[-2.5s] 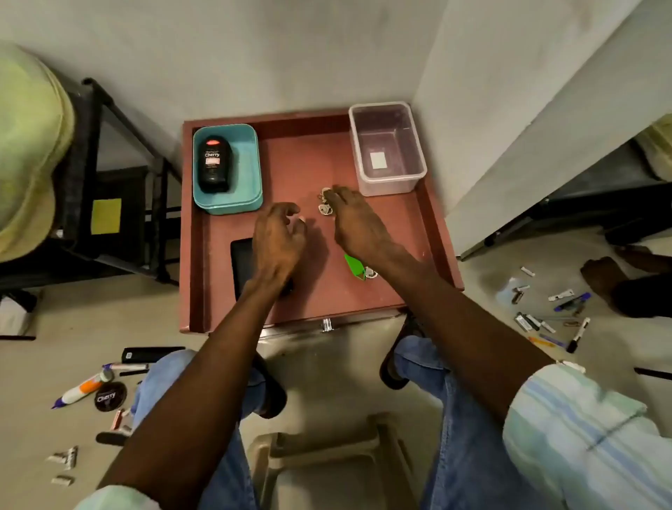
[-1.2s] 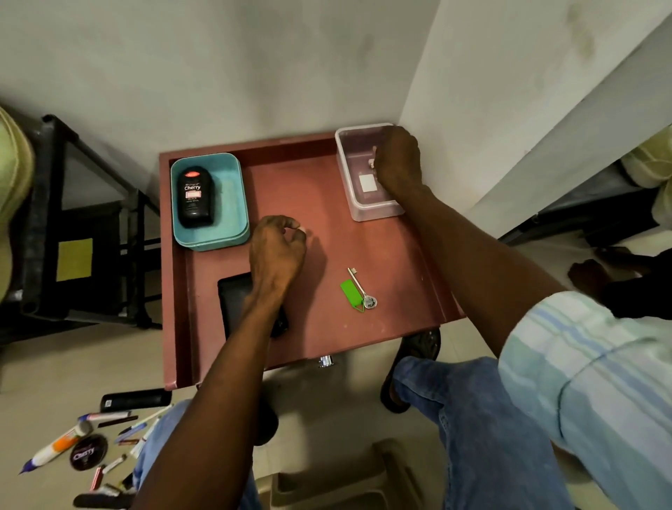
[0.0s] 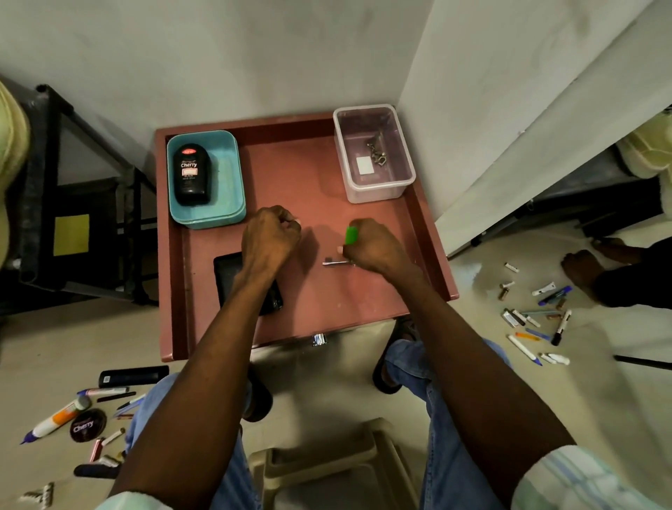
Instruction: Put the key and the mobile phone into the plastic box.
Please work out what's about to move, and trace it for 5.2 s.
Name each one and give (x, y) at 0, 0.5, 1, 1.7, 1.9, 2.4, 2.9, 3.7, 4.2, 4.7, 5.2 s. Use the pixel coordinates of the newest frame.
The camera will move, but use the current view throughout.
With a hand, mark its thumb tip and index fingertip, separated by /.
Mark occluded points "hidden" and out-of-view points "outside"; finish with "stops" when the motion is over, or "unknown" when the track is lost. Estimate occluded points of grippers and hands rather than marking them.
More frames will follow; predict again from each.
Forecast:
key with green tag: (345, 247) (377, 131) (350, 161) (350, 161) (350, 161) (350, 161) hidden hidden hidden hidden hidden
flat black phone or wallet: (244, 284) (244, 284) (244, 284) (244, 284) (239, 287) (242, 278) (364, 180) (360, 161) (365, 167) stops
left hand: (294, 220)/(293, 222) (292, 217)/(292, 217) (291, 215)/(289, 216) (201, 255)/(207, 254) (199, 267)/(209, 269) (190, 245)/(197, 243) (277, 215)/(282, 211) (293, 219)/(298, 218) (289, 219)/(294, 218) (292, 219)/(296, 219) (278, 222)/(281, 220)
right hand: (341, 244)/(350, 240) (371, 137)/(376, 129) (373, 140)/(368, 131) (262, 264)/(284, 258) (227, 283)/(279, 256) (232, 300)/(260, 262) (336, 194)/(387, 176) (346, 176)/(383, 135) (353, 168)/(373, 157) (360, 199)/(365, 176) (355, 193)/(364, 167)

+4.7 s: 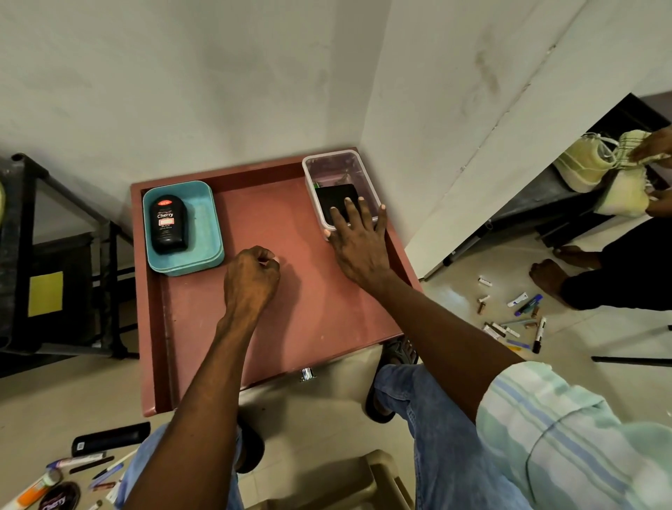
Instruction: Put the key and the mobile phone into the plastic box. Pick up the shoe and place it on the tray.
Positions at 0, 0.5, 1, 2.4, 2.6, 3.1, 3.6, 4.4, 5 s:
pale green slip-on shoe: outside outside outside outside outside (287, 284) (294, 295) stops
left hand: (270, 258)/(273, 257) (256, 262)/(259, 260) (158, 284)/(157, 269) outside outside (214, 360)/(219, 346) (235, 360)/(238, 343) (118, 294)/(124, 279) (135, 277)/(135, 265)
right hand: (332, 233)/(336, 211) (328, 228)/(333, 203) (246, 289)/(245, 261) outside outside (319, 380)/(309, 364) (321, 377)/(306, 340) (184, 248)/(199, 239) (160, 247)/(154, 221)

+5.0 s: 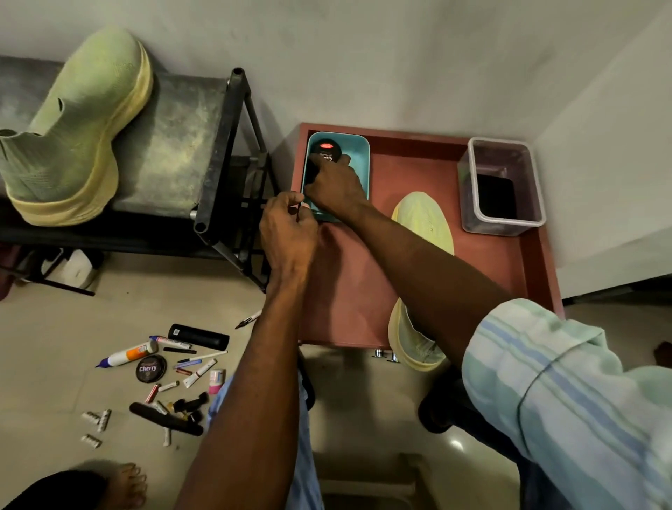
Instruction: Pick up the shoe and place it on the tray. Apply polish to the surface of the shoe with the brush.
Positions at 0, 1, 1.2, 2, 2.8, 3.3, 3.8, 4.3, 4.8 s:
pale green slip-on shoe: (422, 279) (422, 279) (423, 273) (400, 246) (404, 249) (411, 254) stops
black Cherry shoe polish brush: (322, 163) (496, 258) (505, 256) (445, 284) (429, 301) (431, 295) (439, 288) (444, 288) (425, 310)
left hand: (300, 208)/(301, 197) (449, 278)/(432, 294) (471, 323)/(434, 331) (399, 286)/(399, 287) (380, 281)/(359, 264) (375, 271)/(370, 290) (372, 271)/(370, 288) (375, 270)/(369, 286) (370, 269)/(365, 282)
right hand: (312, 188)/(313, 162) (513, 275)/(496, 256) (506, 278)/(497, 261) (447, 315)/(442, 261) (430, 332)/(423, 277) (440, 312)/(435, 267) (442, 315)/(434, 269) (451, 311)/(446, 265) (436, 335)/(419, 286)

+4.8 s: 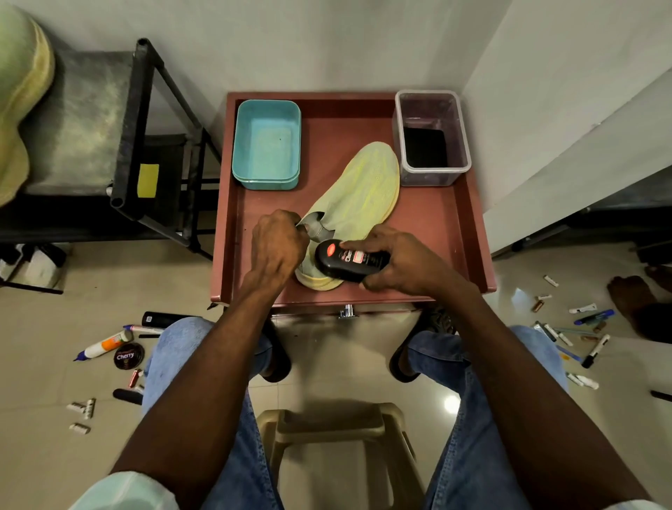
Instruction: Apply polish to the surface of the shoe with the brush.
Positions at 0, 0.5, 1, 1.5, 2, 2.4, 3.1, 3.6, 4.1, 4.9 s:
black Cherry shoe polish brush: (351, 261) (378, 234) (350, 255) (384, 218) (351, 260) (369, 239) (379, 223) (336, 253) (368, 226) (346, 238)
left hand: (302, 230)/(294, 242) (303, 227)/(294, 240) (303, 225)/(297, 237) (304, 226)/(296, 238) (299, 226)/(295, 237) (302, 226)/(294, 239) (302, 226)/(294, 240) (302, 221)/(295, 238) (303, 219)/(290, 236) (287, 203)/(286, 197)
right hand: (364, 283)/(346, 240) (382, 256)/(377, 214) (363, 278)/(346, 235) (370, 246)/(374, 207) (359, 286)/(346, 236) (370, 265)/(370, 213) (361, 248)/(378, 205) (339, 283)/(338, 230) (358, 251)/(375, 204) (344, 260)/(349, 218)

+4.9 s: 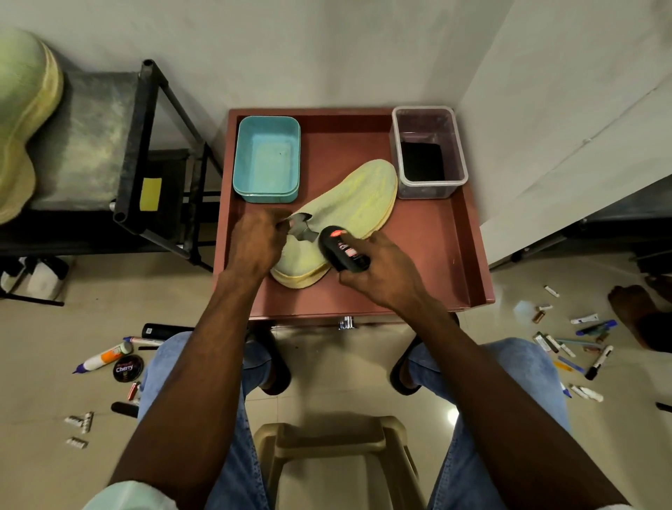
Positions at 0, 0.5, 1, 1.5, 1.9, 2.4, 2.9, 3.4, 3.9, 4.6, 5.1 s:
pale green slip-on shoe: (335, 221) (333, 223) (333, 223) (331, 223) (330, 220) (333, 226) (333, 227) (334, 242) stops
black Cherry shoe polish brush: (344, 250) (370, 232) (331, 250) (341, 249) (312, 269) (344, 245) (341, 254) (331, 266) (345, 260) (385, 252) (397, 243)
left hand: (287, 215)/(285, 210) (310, 273)/(258, 206) (308, 274)/(258, 222) (308, 282)/(279, 239) (306, 290)/(286, 251) (308, 291)/(284, 251) (307, 292)/(282, 248) (279, 294)/(269, 239) (282, 273)/(270, 233) (322, 272)/(308, 249) (319, 280)/(308, 254)
right hand: (342, 272)/(348, 230) (357, 253)/(376, 213) (332, 272)/(349, 224) (328, 274)/(351, 225) (308, 298)/(316, 246) (327, 275)/(340, 227) (337, 280)/(350, 233) (333, 286)/(348, 241) (340, 280)/(357, 239) (361, 277)/(382, 240) (375, 269)/(392, 235)

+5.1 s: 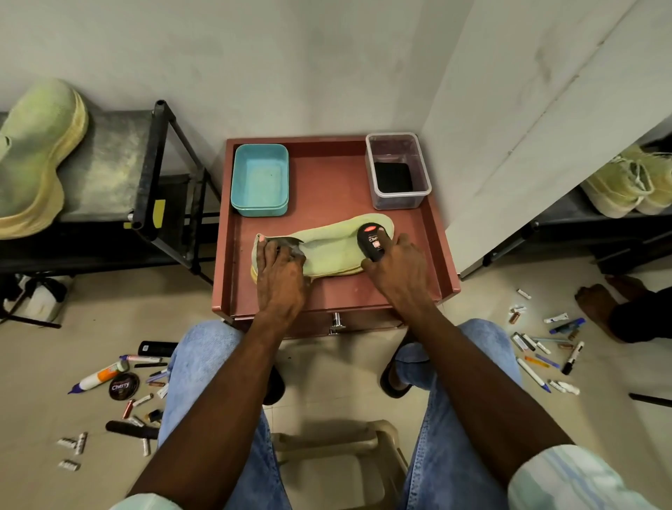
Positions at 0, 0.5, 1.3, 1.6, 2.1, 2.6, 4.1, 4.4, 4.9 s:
black Cherry shoe polish brush: (374, 243) (383, 238) (383, 242) (362, 259) (386, 247) (366, 252) (351, 239) (356, 225) (330, 231)
left hand: (308, 278)/(298, 256) (307, 283)/(299, 264) (310, 280)/(300, 260) (310, 278)/(301, 258) (308, 283)/(299, 264) (310, 281)/(301, 262) (315, 255)/(302, 246) (307, 230)/(300, 222) (297, 217)/(292, 222)
right hand: (356, 265)/(369, 237) (359, 262)/(373, 238) (374, 256)/(394, 234) (357, 277)/(369, 244) (362, 269)/(382, 239) (358, 269)/(374, 240) (350, 248)/(358, 223) (351, 240)/(364, 212) (332, 248)/(339, 220)

